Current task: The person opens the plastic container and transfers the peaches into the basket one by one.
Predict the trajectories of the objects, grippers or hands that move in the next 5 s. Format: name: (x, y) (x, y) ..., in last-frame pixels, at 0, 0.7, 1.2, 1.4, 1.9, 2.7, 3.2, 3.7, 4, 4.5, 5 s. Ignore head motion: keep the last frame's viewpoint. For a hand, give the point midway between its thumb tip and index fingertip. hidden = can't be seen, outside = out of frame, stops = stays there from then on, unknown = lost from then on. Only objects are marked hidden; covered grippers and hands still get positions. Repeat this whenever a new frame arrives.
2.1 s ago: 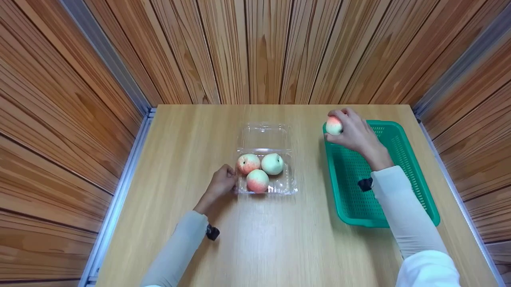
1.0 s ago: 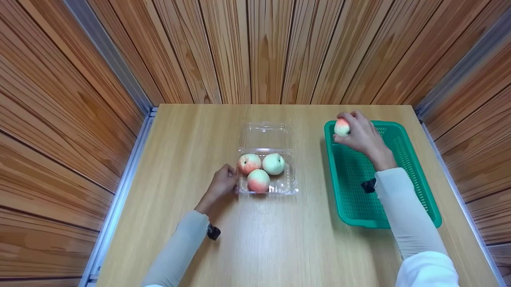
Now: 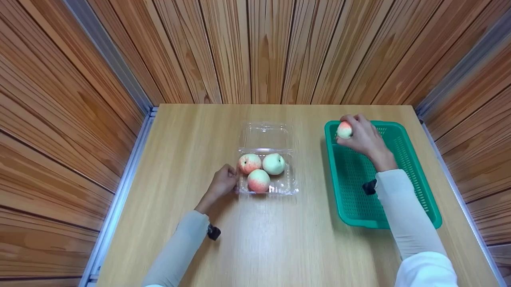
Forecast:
red and cream peach: (347, 130) (348, 133) (348, 135) (346, 137) (346, 139) (346, 143) (346, 145) (346, 147) (345, 147) (345, 150) (344, 152)
right hand: (344, 131) (344, 133) (344, 137) (343, 137) (342, 140) (342, 144) (343, 146) (342, 148) (342, 149) (341, 151) (340, 152)

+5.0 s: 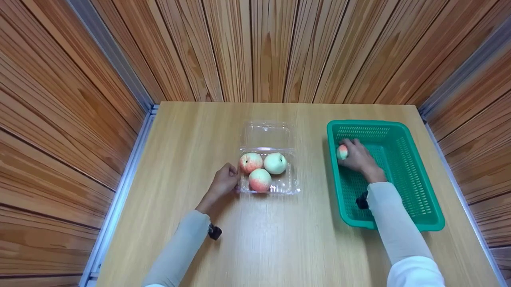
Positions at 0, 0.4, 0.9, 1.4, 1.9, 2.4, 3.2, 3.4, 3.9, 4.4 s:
red and cream peach: (346, 151) (346, 151) (346, 152) (347, 154) (348, 158) (349, 162) stops
right hand: (342, 152) (342, 152) (342, 153) (343, 154) (343, 155) (344, 152) (345, 149) (346, 147) (347, 144) (346, 143)

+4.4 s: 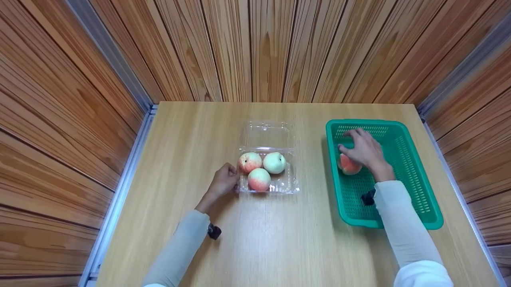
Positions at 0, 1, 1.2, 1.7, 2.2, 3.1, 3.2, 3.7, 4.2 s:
right hand: (345, 142) (344, 140) (343, 139) (341, 137) (336, 136) (328, 137) (327, 137) (323, 137) (319, 138)

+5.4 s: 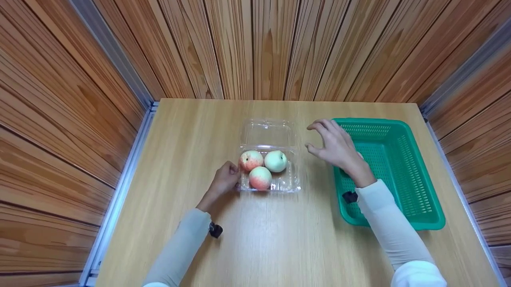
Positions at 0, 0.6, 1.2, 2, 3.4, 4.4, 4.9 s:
right hand: (312, 138) (307, 140) (301, 143) (295, 146) (279, 160) (276, 163) (275, 163)

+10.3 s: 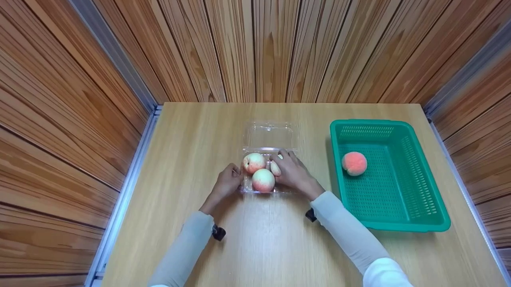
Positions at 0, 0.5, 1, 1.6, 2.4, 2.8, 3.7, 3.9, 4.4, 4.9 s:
pale green peach: (279, 166) (280, 165) (280, 164) (280, 163) (282, 159) (285, 156) (292, 148) (294, 148) (300, 145) (305, 144)
right hand: (275, 169) (275, 168) (274, 167) (275, 167) (278, 162) (280, 161) (288, 153) (290, 152) (296, 149) (302, 147)

